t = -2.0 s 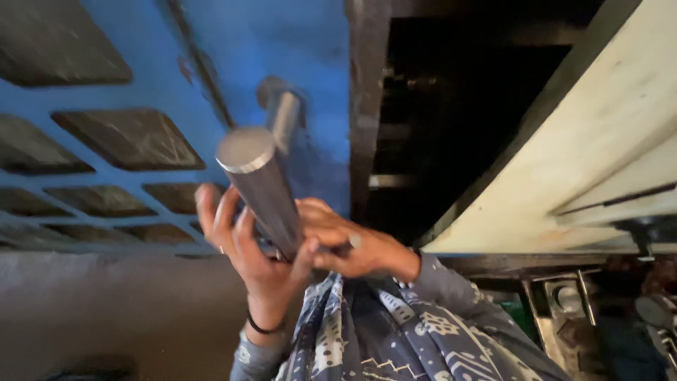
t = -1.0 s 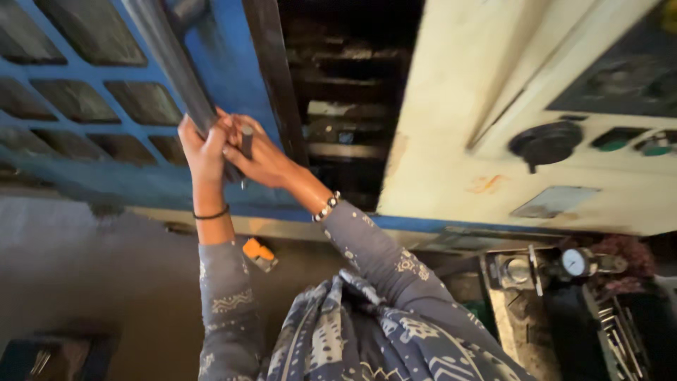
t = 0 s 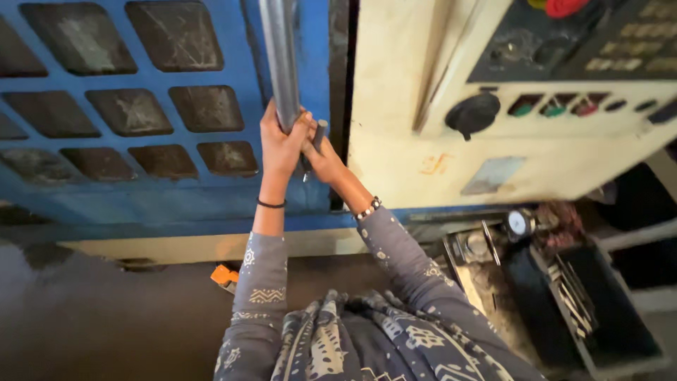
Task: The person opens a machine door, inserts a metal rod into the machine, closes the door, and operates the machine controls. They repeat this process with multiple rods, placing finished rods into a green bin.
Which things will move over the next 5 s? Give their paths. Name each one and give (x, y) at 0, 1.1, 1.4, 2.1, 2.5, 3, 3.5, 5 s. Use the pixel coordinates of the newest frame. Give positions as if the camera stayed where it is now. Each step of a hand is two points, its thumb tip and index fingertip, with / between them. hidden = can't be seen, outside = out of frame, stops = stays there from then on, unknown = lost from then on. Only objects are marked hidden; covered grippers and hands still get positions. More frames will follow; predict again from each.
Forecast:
blue sliding machine door with windows and steel handle: (180, 111) (196, 133) stops
metal rod: (314, 148) (329, 155) (327, 155) (311, 162) (310, 165) (306, 166) stops
left hand: (305, 113)/(300, 108) (323, 115)/(313, 112) (320, 110)/(314, 110) (305, 115)/(300, 112) (305, 118)/(300, 116) (294, 121)/(290, 119) stops
right hand: (299, 140)/(288, 121) (320, 136)/(309, 119) (316, 136)/(309, 113) (295, 143)/(290, 118) (295, 146)/(295, 116) (288, 148)/(286, 117) stops

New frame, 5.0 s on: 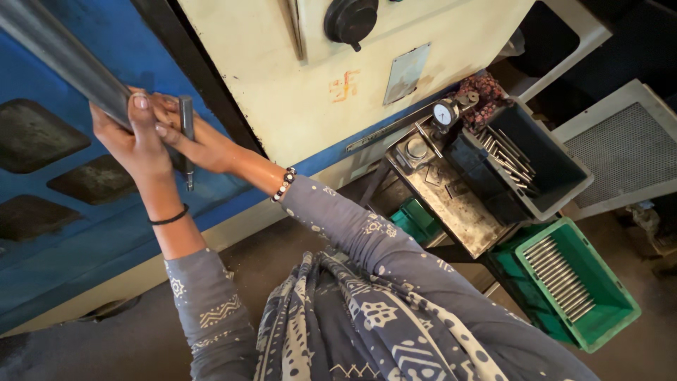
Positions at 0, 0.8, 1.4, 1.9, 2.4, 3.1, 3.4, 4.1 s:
metal rod: (188, 142) (193, 138) (191, 138) (194, 133) (204, 126) (209, 131) (203, 131) (192, 136)
left hand: (138, 93)/(132, 91) (144, 89)/(135, 86) (139, 89)/(132, 86) (143, 81)/(133, 77) (159, 82)/(145, 78) (160, 86)/(144, 79) (154, 85)/(138, 80) (143, 90)/(131, 84)
right hand: (154, 130)/(131, 93) (162, 127)/(140, 92) (160, 126)/(138, 92) (163, 120)/(140, 90) (178, 110)/(163, 81) (187, 116)/(168, 96) (180, 118)/(160, 105) (166, 122)/(142, 100)

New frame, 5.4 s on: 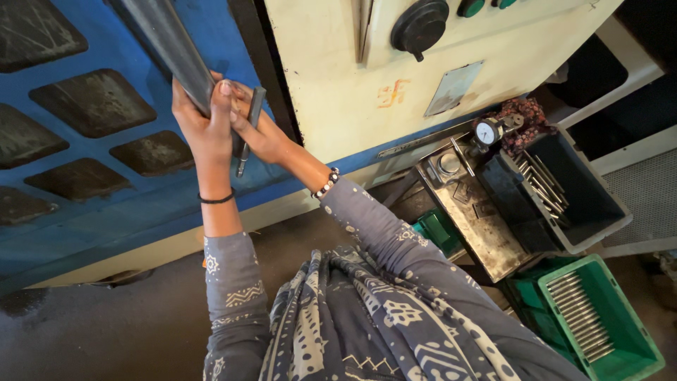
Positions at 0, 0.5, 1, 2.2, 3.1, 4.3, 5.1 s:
blue sliding machine door with windows and steel handle: (97, 127) (97, 129) (100, 132) outside outside outside outside
metal rod: (250, 130) (248, 135) (240, 141) (149, 157) (238, 172) (191, 128) (165, 90)
left hand: (224, 80)/(214, 75) (223, 86)/(212, 82) (217, 94)/(205, 90) (49, 112)/(14, 121) (78, 181)/(17, 195) outside outside
right hand: (229, 115)/(212, 88) (228, 121)/(208, 98) (219, 129)/(202, 95) (113, 156)/(95, 145) (242, 157)/(240, 156) (166, 85)/(163, 95) (177, 58)/(158, 69)

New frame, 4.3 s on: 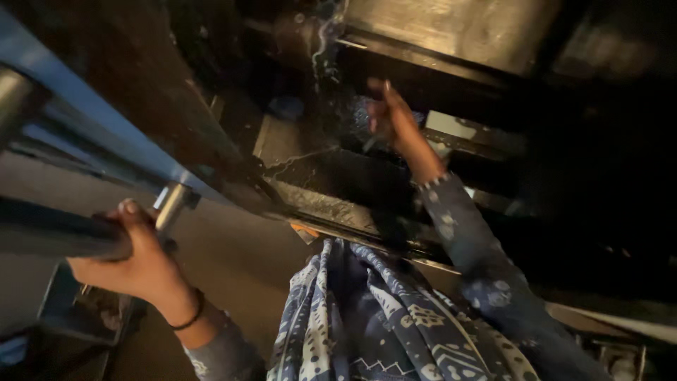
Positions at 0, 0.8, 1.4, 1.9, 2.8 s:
blue sliding machine door with windows and steel handle: (95, 143) (115, 162) (109, 175) (101, 209) (106, 165)
metal rod: (376, 138) (376, 76) (340, 75) (341, 59) (338, 49)
metal rod: (351, 44) (351, 44) (353, 36) (387, 51) (389, 38)
left hand: (127, 200)/(115, 214) (67, 219)/(64, 221) (61, 223)/(66, 229) (60, 252)/(27, 265) (70, 218)/(72, 220)
right hand: (389, 82)/(372, 83) (416, 52)/(386, 48) (347, 29)/(340, 44) (360, 65)/(364, 67) (353, 46)/(359, 48)

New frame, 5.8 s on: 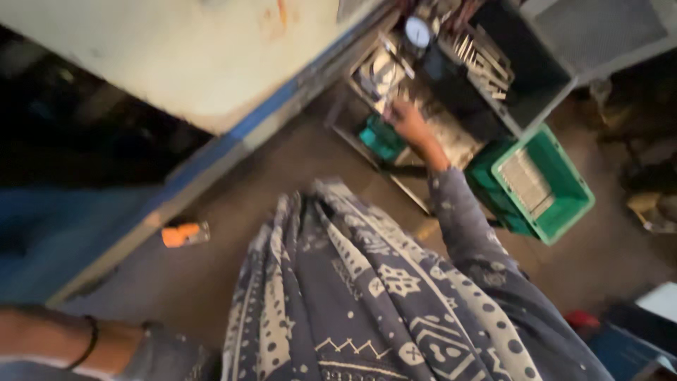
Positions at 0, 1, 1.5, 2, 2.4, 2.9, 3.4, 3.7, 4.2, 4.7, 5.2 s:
blue sliding machine door with windows and steel handle: hidden (111, 173) (98, 180) (82, 188) stops
metal rod: (389, 104) (394, 60) (418, 111) (438, 153) (452, 181) (443, 141) (430, 143) (453, 150) (451, 142) (435, 146) (426, 149)
flat U-shaped metal snap gauge: hidden hidden hidden hidden (434, 119) (448, 123) (462, 126) (451, 122) (435, 130) stops
small flat notched metal gauge: hidden hidden hidden hidden (401, 104) (401, 104) (401, 104) (401, 104) (396, 102) (431, 128) (446, 144)
right hand: (379, 111)/(383, 107) (380, 52)/(389, 30) unknown

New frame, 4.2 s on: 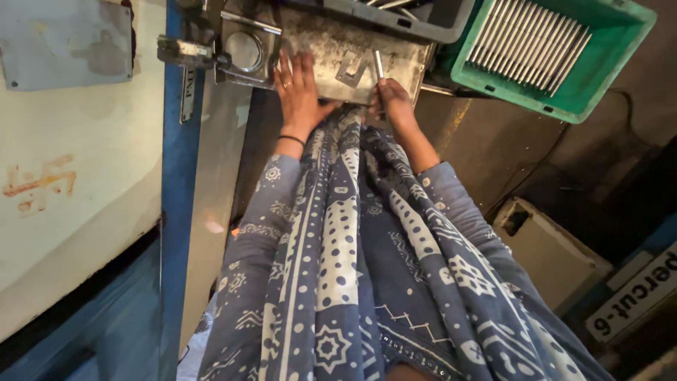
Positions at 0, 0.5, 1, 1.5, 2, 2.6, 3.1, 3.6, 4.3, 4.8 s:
metal rod: (379, 72) (369, 80) (366, 83) (520, 27) hidden hidden hidden hidden hidden hidden
small flat notched metal gauge: (293, 55) (343, 72) (373, 82) (316, 54) hidden hidden hidden hidden hidden hidden
left hand: (362, 84)/outside (360, 29)/(356, 6) (398, 54)/(403, 30) (348, 38)/outside (293, 130)/(288, 112) (262, 237)/(253, 231) (260, 322)/(258, 322) (289, 375)/(290, 375) outside outside
right hand: (374, 58)/(365, 74) (367, 76)/(355, 85) (372, 91)/(382, 91) (520, 30)/(522, 28) (486, 9)/outside (230, 273)/(222, 270) (238, 353)/(238, 353) outside outside outside

